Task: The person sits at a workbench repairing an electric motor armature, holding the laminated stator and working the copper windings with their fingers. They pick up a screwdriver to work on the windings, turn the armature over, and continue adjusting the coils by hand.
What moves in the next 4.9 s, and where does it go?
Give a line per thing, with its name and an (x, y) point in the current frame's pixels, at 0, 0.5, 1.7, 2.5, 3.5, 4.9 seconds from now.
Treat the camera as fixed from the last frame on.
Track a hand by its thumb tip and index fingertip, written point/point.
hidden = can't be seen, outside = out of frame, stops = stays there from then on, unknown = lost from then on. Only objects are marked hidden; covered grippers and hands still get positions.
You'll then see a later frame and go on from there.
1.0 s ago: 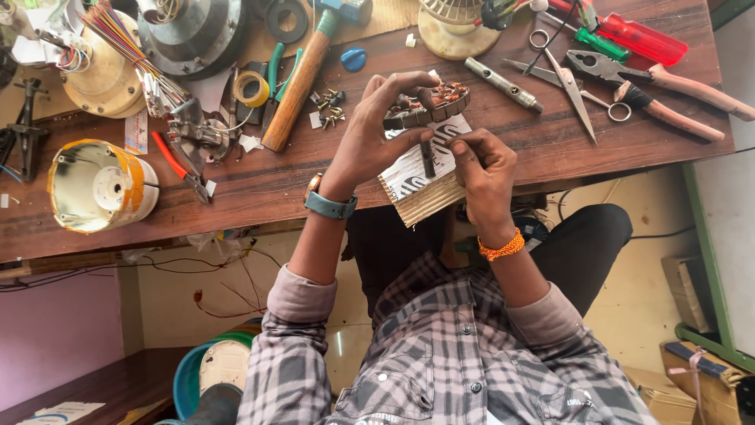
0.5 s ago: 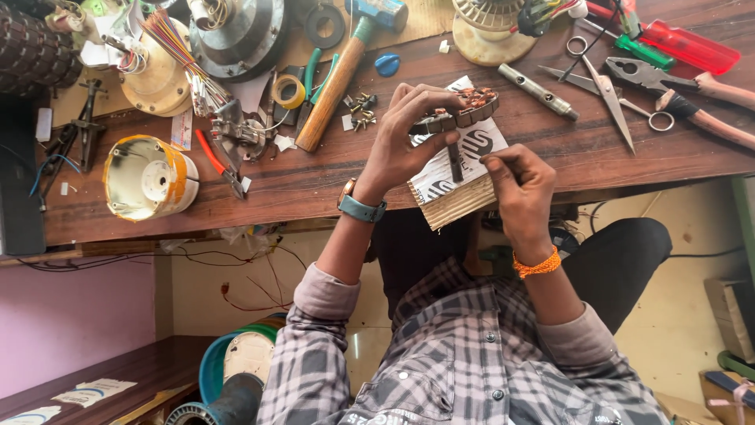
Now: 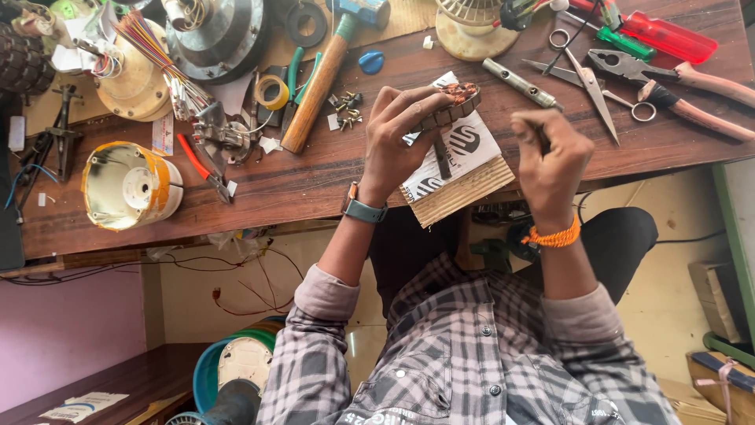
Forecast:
left hand: (446, 128)/(449, 94) (464, 135)/(442, 75) (453, 110)/(456, 67) (473, 124)/(471, 84) (448, 105)/(433, 56) (450, 101)/(420, 44)
right hand: (513, 117)/(515, 116) (473, 55)/(476, 52) (463, 137)/(469, 139) (488, 68)/(498, 70) (459, 142)/(464, 143) (442, 68)/(456, 62)

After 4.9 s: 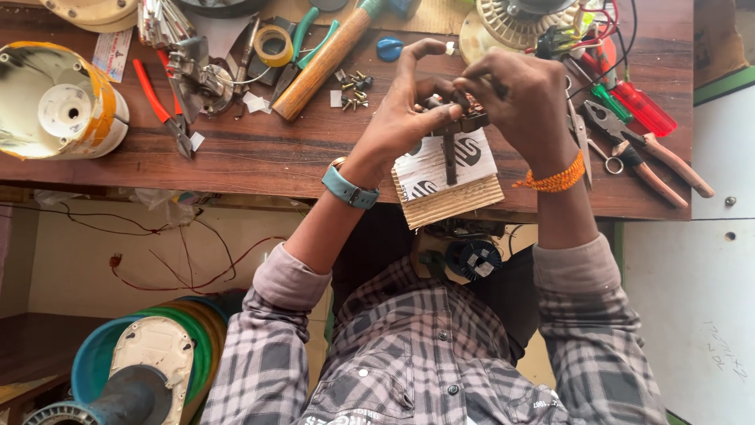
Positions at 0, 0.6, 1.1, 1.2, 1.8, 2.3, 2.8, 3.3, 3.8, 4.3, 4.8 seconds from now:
laminated stator with copper windings and shaft: (452, 114) (458, 118) (471, 125) (471, 123) (471, 119) (476, 117) (477, 118) (474, 122) (477, 114) (475, 113) (479, 117)
left hand: (457, 114)/(439, 51) (451, 124)/(445, 70) (484, 146)/(486, 110) (481, 144)/(484, 112) (481, 128)/(459, 44) (486, 126)/(472, 32) (488, 141)/(503, 89) (484, 141)/(492, 110) (487, 129)/(474, 69) (479, 122)/(470, 49) (496, 140)/(487, 66)
right hand: (458, 81)/(472, 79) (448, 155)/(452, 159) (506, 154)/(512, 159) (522, 142)/(529, 145) (485, 82)/(501, 76) (488, 132)/(503, 134) (470, 153)/(471, 150) (530, 124)/(535, 125) (499, 81)/(507, 76) (499, 117)/(513, 115) (489, 159)/(493, 160)

